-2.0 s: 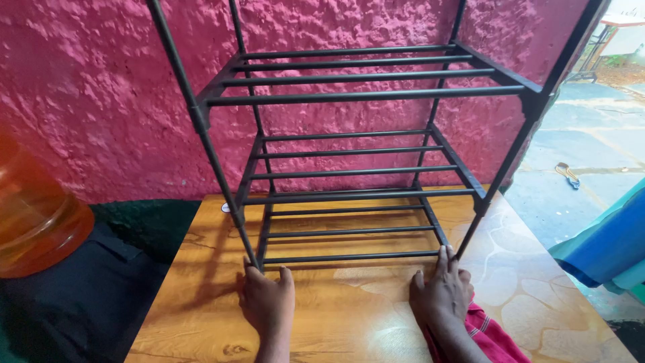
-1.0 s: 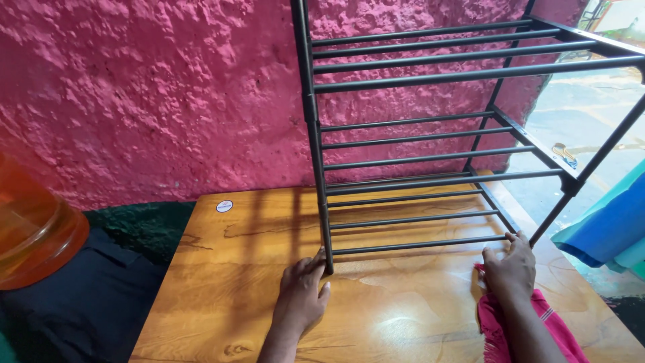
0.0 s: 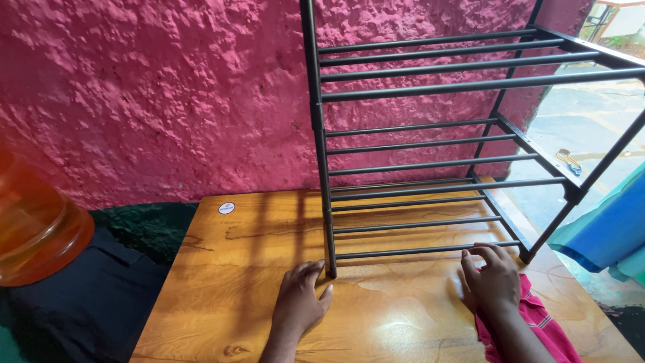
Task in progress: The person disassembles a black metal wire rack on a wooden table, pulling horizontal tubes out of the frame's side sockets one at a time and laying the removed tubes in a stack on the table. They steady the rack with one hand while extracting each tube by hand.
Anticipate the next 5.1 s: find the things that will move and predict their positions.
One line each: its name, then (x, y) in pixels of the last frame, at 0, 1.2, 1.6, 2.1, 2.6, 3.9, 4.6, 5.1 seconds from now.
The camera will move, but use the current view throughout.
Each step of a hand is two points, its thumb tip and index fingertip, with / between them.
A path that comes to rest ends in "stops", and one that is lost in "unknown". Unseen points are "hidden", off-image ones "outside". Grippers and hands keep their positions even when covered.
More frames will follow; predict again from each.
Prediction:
black metal rack: (438, 131) (438, 131) (453, 107) (437, 115) (442, 118) (426, 124) (435, 127) (441, 126)
left hand: (331, 288)/(320, 261) outside outside outside outside outside outside outside
right hand: (465, 253)/(470, 253) outside outside outside outside outside outside outside

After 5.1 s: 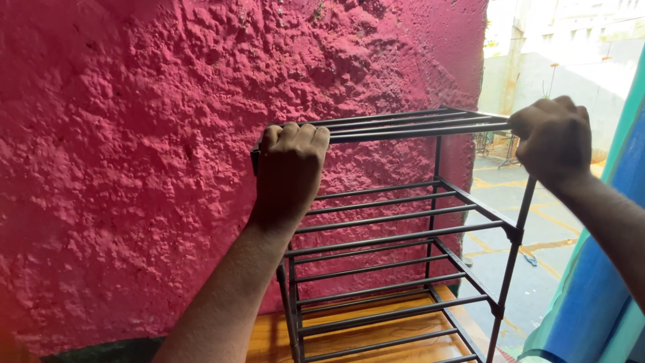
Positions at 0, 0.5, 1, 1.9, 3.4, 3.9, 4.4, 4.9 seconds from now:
black metal tube: (393, 135) (402, 135) (393, 133) (274, 336) outside (230, 352) hidden hidden
left hand: (316, 135)/(316, 136) (295, 132)/(295, 138) (306, 146)/(293, 128) outside outside outside/(220, 355) (264, 196)/(245, 176) (270, 166)/(263, 140)
right hand: (529, 126)/(518, 134) (524, 120)/(526, 126) (518, 120)/(505, 124) (351, 281)/(339, 273) outside outside (386, 189)/(386, 174) (275, 142)/(274, 133)

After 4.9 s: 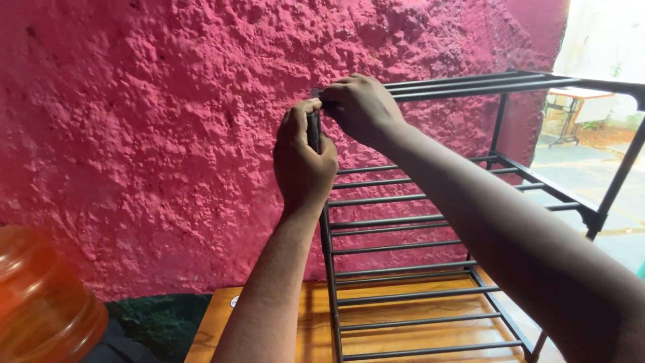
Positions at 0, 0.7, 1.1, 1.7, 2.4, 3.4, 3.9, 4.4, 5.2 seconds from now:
black metal rack: (438, 222) (435, 226) (435, 220) (415, 226) (426, 226) (431, 218) stops
black metal tube: (448, 92) (446, 91) (441, 88) (414, 98) (422, 94) (275, 131) (216, 251) (250, 347) (270, 341)
left hand: (319, 133)/(313, 103) (316, 135)/(312, 104) (315, 135)/(311, 104) (314, 134)/(309, 109) (317, 135)/(313, 106) (202, 200)/(191, 176) (231, 347)/(229, 342) outside outside
right hand: (322, 108)/(321, 98) (320, 105)/(319, 102) (318, 98)/(311, 91) (534, 101)/(532, 96) (550, 88)/(549, 97) unknown

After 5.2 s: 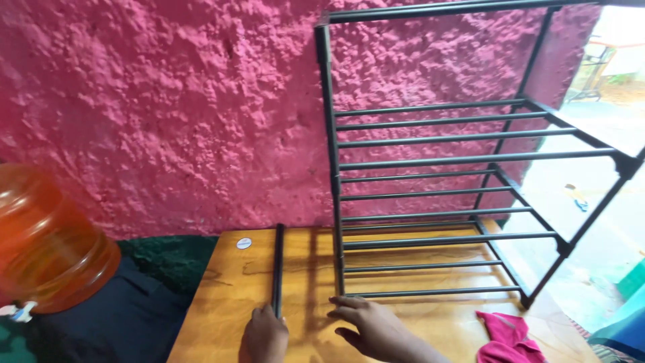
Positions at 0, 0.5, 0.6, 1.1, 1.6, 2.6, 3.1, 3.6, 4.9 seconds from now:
black metal rack: (448, 166) (448, 166) (448, 166) (438, 175) (437, 176) (433, 176) (423, 176) (436, 174) (440, 166)
black metal tube: (275, 282) hidden hidden hidden hidden hidden hidden hidden (258, 282)
black metal tube: (459, 9) (459, 9) (459, 9) (449, 8) (446, 10) (445, 10) (434, 21) (436, 15) (195, 92)
left hand: (284, 317)/(270, 312) (302, 246)/(288, 233) (310, 201)/(294, 187) (304, 31)/(329, 30) (297, 30)/(326, 28) (298, 28)/(328, 28) (297, 28)/(324, 27) (305, 25)/(334, 25) (207, 203)/(195, 206)
right hand: (339, 333)/(332, 317) (400, 259)/(395, 243) (406, 221)/(404, 208) (352, 34)/(356, 28) (330, 26)/(330, 25) (342, 38)/(339, 21) (560, 4)/(554, 8) (571, 3)/(560, 9) unknown

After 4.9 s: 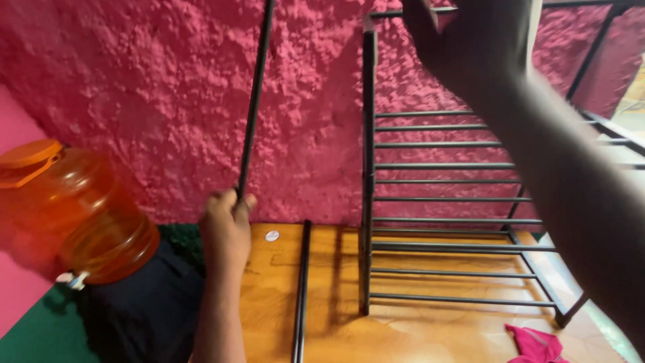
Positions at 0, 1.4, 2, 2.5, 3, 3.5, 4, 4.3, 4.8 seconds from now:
black metal rack: (479, 171) (479, 171) (479, 171) (479, 171) (479, 171) (479, 171) (479, 171) (479, 171) (482, 189)
black metal tube: (255, 96) (292, 275) (287, 279) (288, 277) (287, 275) (288, 274) (289, 275) hidden hidden
black metal tube: (443, 11) (443, 11) (443, 11) (443, 11) (443, 11) (443, 11) (443, 11) (443, 11) (487, 14)
left hand: (253, 197)/(242, 199) (309, 325)/(283, 311) (295, 323)/(281, 307) (293, 317)/(279, 305) (294, 313)/(281, 303) (295, 309)/(282, 298) (302, 290)/(278, 282) (334, 220)/(314, 201) (399, 61)/(379, 26)

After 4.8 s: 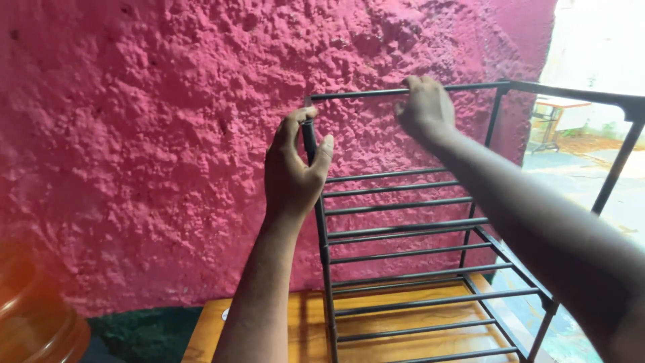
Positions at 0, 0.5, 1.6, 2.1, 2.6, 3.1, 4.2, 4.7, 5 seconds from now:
black metal rack: (433, 232) (425, 233) (429, 233) (426, 232) (424, 229) (428, 233) (411, 224) stops
black metal tube: (405, 92) (399, 93) (399, 94) (402, 97) (394, 89) (350, 91) (212, 352) outside outside
left hand: (332, 138)/(311, 111) (336, 137)/(309, 114) (330, 136)/(308, 114) (301, 151)/(297, 112) (304, 151)/(297, 109) (303, 130)/(296, 112) outside outside outside
right hand: (403, 101)/(403, 86) (423, 93)/(421, 96) (419, 92)/(417, 95) (427, 88)/(427, 90) (413, 87)/(409, 92) (370, 83)/(363, 85) outside outside outside

